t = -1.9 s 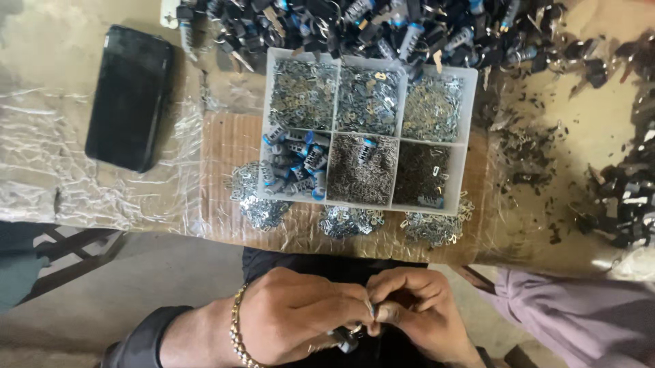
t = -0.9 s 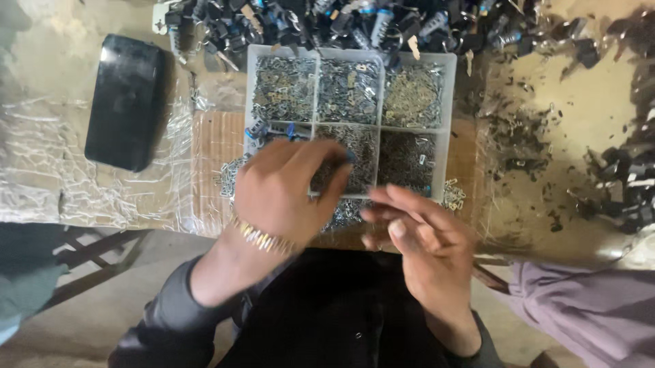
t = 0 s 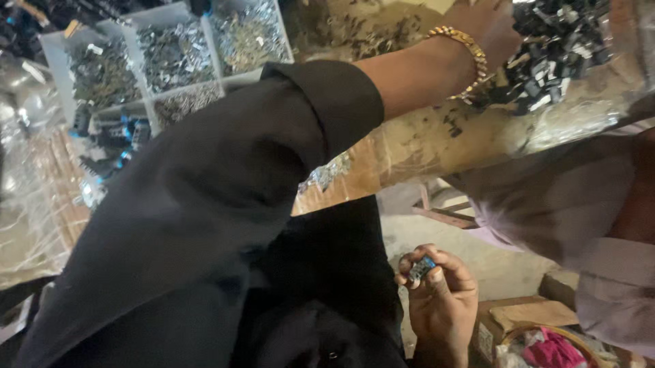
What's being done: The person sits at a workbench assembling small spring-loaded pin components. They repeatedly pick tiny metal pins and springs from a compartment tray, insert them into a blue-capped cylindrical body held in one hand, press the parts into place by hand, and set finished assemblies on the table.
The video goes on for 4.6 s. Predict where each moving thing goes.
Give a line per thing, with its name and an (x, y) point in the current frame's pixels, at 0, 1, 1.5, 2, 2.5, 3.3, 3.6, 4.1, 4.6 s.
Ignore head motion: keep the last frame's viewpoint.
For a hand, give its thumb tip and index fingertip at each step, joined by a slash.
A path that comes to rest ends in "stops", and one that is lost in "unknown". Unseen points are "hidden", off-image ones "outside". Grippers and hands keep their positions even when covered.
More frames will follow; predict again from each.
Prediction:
blue-capped grey lock cylinder: (421, 269) (412, 185) (371, 238) (331, 261) (309, 259) (272, 261) (283, 254) (294, 254) (265, 265)
left hand: (505, 48)/(506, 38) (304, 220)/(314, 194) (268, 236)/(270, 211) (249, 247)/(245, 231) (271, 258)/(260, 247) (182, 248)/(160, 224) (177, 258)/(166, 242) (259, 264)/(246, 246) (201, 248)/(179, 224)
right hand: (438, 272)/(435, 254) (435, 189)/(430, 179) (376, 260)/(382, 217) (331, 285)/(336, 241) (316, 272)/(312, 244) (277, 280)/(268, 241) (290, 276)/(282, 236) (299, 275)/(300, 244) (271, 286)/(266, 248)

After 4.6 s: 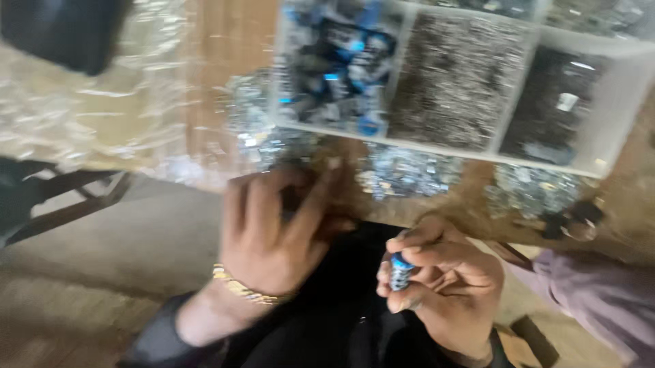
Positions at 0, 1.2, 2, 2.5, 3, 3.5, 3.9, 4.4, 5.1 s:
blue-capped grey lock cylinder: (400, 272) (422, 276) (472, 283) (409, 318) (473, 293) (482, 294) (465, 285) (443, 276) (469, 290)
left hand: (330, 216)/(326, 182) (413, 282)/(440, 283) (433, 263)/(451, 247) (420, 319)/(433, 294) (431, 240)/(460, 223) (439, 237)/(456, 218) (406, 252)/(416, 250) (449, 287)/(465, 280) (398, 270)/(413, 260)
right hand: (393, 295)/(409, 254) (413, 299)/(431, 262) (464, 301)/(487, 272) (408, 327)/(415, 296) (464, 312)/(490, 276) (467, 309)/(499, 276) (448, 302)/(484, 269) (437, 287)/(454, 260) (460, 307)/(487, 274)

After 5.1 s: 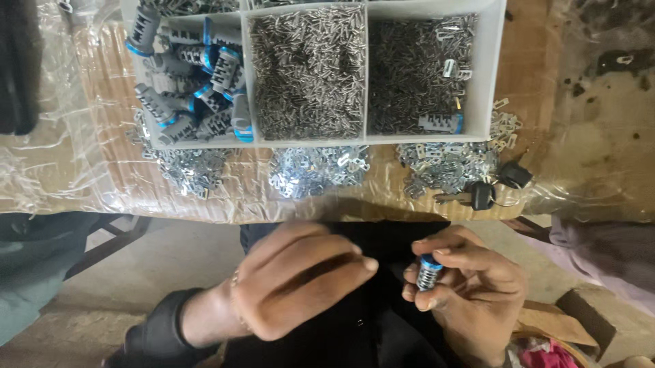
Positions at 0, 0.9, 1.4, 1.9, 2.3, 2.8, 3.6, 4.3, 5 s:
blue-capped grey lock cylinder: (428, 273) (384, 263) (527, 262) hidden hidden hidden hidden hidden hidden
blue-capped grey lock cylinder: (143, 30) (143, 30) (143, 30) (143, 30) (143, 30) (131, 46) (354, 128) (373, 75) (372, 89)
left hand: (341, 263)/(346, 251) (353, 285)/(369, 275) (419, 211)/(435, 191) unknown
right hand: (422, 292)/(443, 254) (376, 286)/(388, 254) (532, 264)/(539, 247) (305, 267)/(304, 251) (363, 294)/(374, 277) (420, 247)/(431, 202) (366, 118)/(361, 68) (348, 101)/(368, 24) (349, 109)/(373, 54)

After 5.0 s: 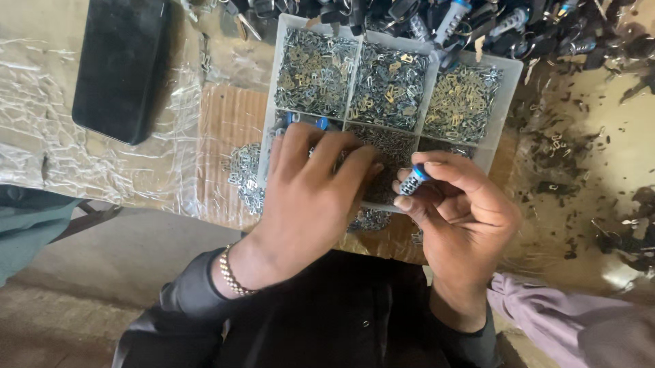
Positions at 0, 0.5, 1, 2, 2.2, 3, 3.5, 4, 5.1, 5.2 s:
blue-capped grey lock cylinder: (412, 180) (414, 186) (411, 191) (404, 190) (407, 196) (416, 189) (406, 191) (425, 183) (416, 190) (415, 190)
left hand: (369, 174)/(376, 160) (388, 189)/(393, 177) (396, 190)/(393, 177) (385, 197)/(384, 188) (384, 203)/(385, 194) (398, 195)/(400, 180) (390, 197)/(388, 190) (393, 187)/(392, 176) (392, 196)/(395, 183) (392, 199)/(393, 187)
right hand: (401, 196)/(427, 172) (403, 200)/(430, 179) (403, 202)/(428, 186) (394, 201)/(419, 186) (396, 205)/(419, 194) (405, 201)/(430, 184) (402, 201)/(421, 186) (414, 199)/(443, 177) (404, 198)/(431, 180) (405, 195)/(429, 181)

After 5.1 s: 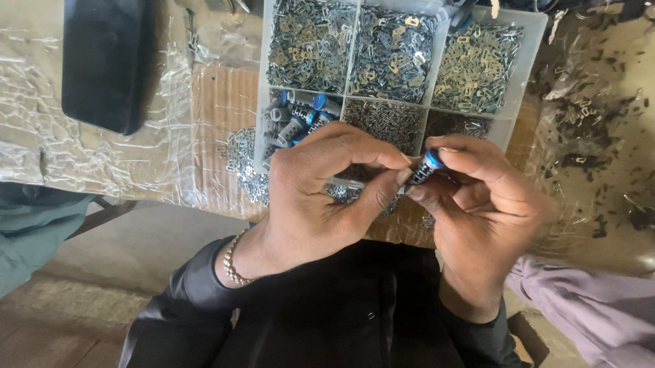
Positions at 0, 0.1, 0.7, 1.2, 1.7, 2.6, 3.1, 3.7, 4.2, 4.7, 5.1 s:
blue-capped grey lock cylinder: (425, 168) (424, 169) (426, 169) (426, 169) (428, 167) (431, 163) (424, 165) (429, 156) (420, 165) (430, 152) (423, 159)
left hand: (398, 175)/(400, 161) (399, 179)/(399, 165) (400, 176)/(399, 162) (395, 172)/(391, 153) (398, 177)/(405, 160) (397, 168)/(398, 158) (403, 175)/(399, 158) (379, 159)/(379, 139) (403, 175)/(403, 158) (372, 156)/(374, 140) (396, 166)/(402, 151)

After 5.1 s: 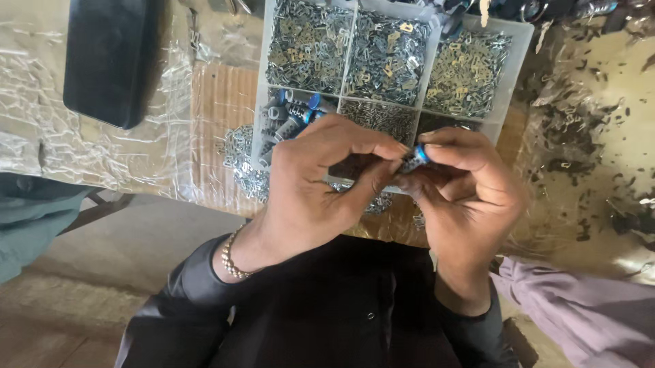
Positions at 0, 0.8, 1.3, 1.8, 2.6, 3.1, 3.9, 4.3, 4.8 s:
blue-capped grey lock cylinder: (414, 159) (416, 156) (414, 159) (414, 159) (427, 155) (432, 151) (431, 150) (431, 152) (480, 303)
left hand: (387, 164)/(393, 150) (375, 162)/(390, 134) (383, 164)/(387, 147) (377, 156)/(388, 138) (154, 49)/outside (152, 46)/outside (148, 40)/outside (148, 35)/outside (545, 267)/(587, 235)
right hand: (405, 169)/(430, 149) (405, 169)/(432, 147) (403, 170)/(431, 153) (409, 170)/(434, 152) (417, 167)/(442, 144) (421, 166)/(446, 142) (419, 167)/(443, 141) (420, 169)/(448, 139) (462, 321)/(502, 299)

